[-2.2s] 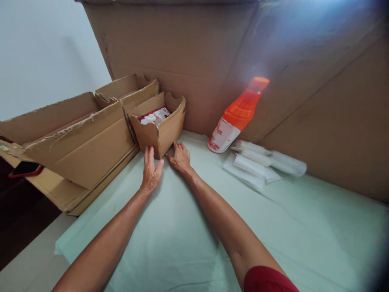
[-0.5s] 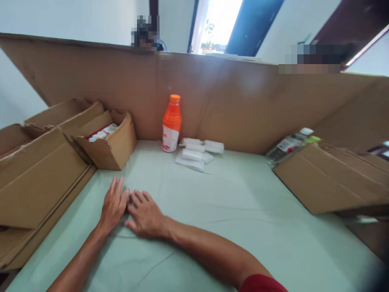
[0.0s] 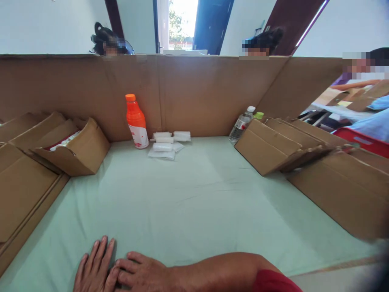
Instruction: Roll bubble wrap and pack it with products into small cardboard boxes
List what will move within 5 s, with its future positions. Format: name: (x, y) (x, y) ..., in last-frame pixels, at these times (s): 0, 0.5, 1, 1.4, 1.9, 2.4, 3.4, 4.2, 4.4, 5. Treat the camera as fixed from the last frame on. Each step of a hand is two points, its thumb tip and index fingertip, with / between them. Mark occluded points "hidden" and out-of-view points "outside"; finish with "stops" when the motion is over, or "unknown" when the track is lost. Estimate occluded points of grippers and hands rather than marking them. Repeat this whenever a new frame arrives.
small cardboard box with white product carton: (267, 148) (267, 148) (267, 148) (249, 166) (210, 203) (186, 207) (151, 174) (157, 170) stops
bubble wrap piece: (182, 136) (182, 136) (182, 136) (182, 136) (182, 136) (182, 136) (182, 136) (190, 133) (207, 136) (243, 181)
left hand: (110, 271)/(114, 244) (159, 209)/(156, 195) (242, 281)/(241, 245) outside/(253, 269) (175, 231)/(161, 206) (165, 245)/(155, 230) (145, 193)/(137, 188) (147, 191)/(138, 184) (147, 191)/(139, 184) (182, 214)/(170, 190)
right hand: outside outside (261, 163)/(259, 155) unknown

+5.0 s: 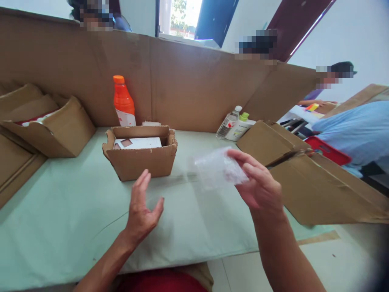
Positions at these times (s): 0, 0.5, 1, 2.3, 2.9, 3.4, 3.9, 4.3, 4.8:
bubble wrap piece: (218, 169) (200, 186) (184, 199) (185, 203) (184, 210) (183, 208) (185, 215) (185, 211) (182, 227)
left hand: (160, 196)/(150, 172) (186, 218)/(185, 208) (176, 228)/(173, 217) (175, 224)/(181, 217) (174, 227)/(179, 216) (175, 223)/(179, 210) (176, 216)/(177, 204) (175, 221)/(170, 206) (181, 231)/(177, 220)
right hand: (243, 161)/(228, 152) (238, 168)/(221, 150) (203, 228)/(195, 206) (198, 227)/(194, 220) (192, 232)/(188, 223) (191, 231)/(186, 218) (192, 234)/(190, 218) (192, 222)/(190, 212) (188, 237)/(187, 215)

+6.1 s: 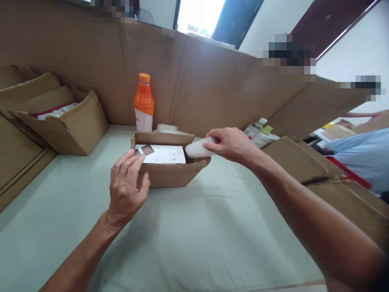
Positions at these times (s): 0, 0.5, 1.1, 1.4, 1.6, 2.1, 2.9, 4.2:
small cardboard box with white product carton: (167, 162) (164, 158) (167, 160) (162, 170) (90, 176) (14, 168) (56, 169) (56, 169)
small cardboard box with purple-edged tissue packs: (353, 207) (353, 207) (353, 207) (353, 207) (353, 207) (353, 207) (353, 207) (354, 236)
bubble wrap piece: (199, 148) (194, 148) (188, 149) hidden hidden hidden hidden hidden
left hand: (145, 172)/(147, 154) (145, 175)/(148, 156) (148, 178)/(139, 162) (139, 211)/(125, 190) (81, 225)/(54, 213) (42, 209)/outside (113, 228)/(97, 211) outside/(220, 273)
right hand: (206, 143)/(206, 143) (189, 149)/(185, 151) (188, 171)/(191, 166) (183, 177)/(185, 169) (128, 171)/(128, 156) (78, 167)/(80, 150) (112, 254)/(112, 233) (353, 228)/(343, 224)

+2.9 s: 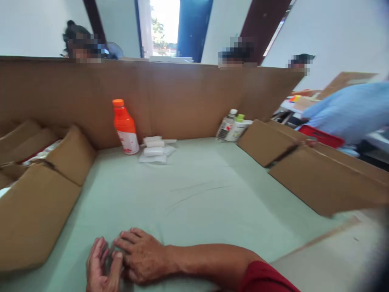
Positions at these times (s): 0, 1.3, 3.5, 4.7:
small cardboard box with purple-edged tissue packs: (331, 180) (330, 192) (176, 168) (174, 170)
bubble wrap sheet: (154, 140) (154, 140) (179, 140) (223, 172)
left hand: (118, 249)/(100, 238) (224, 290)/(226, 261) (156, 199)/(150, 187) (153, 200)/(149, 201)
right hand: (121, 276)/(117, 255) (318, 183)/(313, 182) (196, 143)/(192, 144) (208, 183)/(203, 173)

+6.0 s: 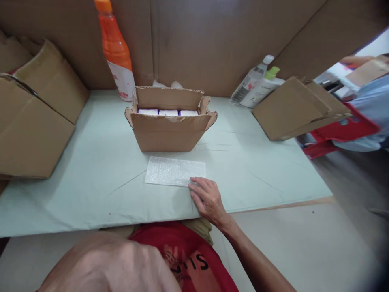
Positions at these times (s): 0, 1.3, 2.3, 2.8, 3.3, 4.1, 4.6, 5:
small cardboard box with purple-edged tissue packs: (170, 122) (170, 122) (170, 122) (170, 122) (170, 122) (178, 123) (95, 110) (85, 86)
bubble wrap sheet: (175, 171) (177, 171) (187, 126) (174, 116) (176, 119) (74, 69) stops
left hand: (123, 232)/(127, 235) (153, 171)/(153, 160) (141, 140)/(152, 131) unknown
right hand: (194, 191)/(188, 187) (204, 173)/(205, 165) (233, 131)/(225, 124) (206, 108)/(202, 115) (201, 100)/(200, 109) (197, 137)/(199, 134) (121, 130)/(121, 111) (107, 121)/(111, 107)

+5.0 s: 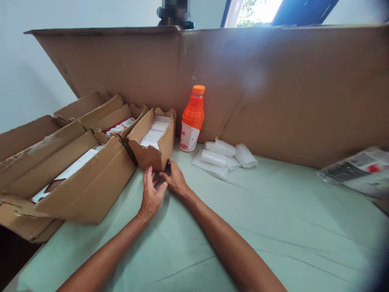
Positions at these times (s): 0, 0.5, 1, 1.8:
left hand: (164, 181)/(151, 165) (160, 183)/(152, 169) (167, 195)/(167, 179) outside
right hand: (159, 173)/(166, 158) (158, 188)/(157, 180) (217, 276)/(211, 258) unknown

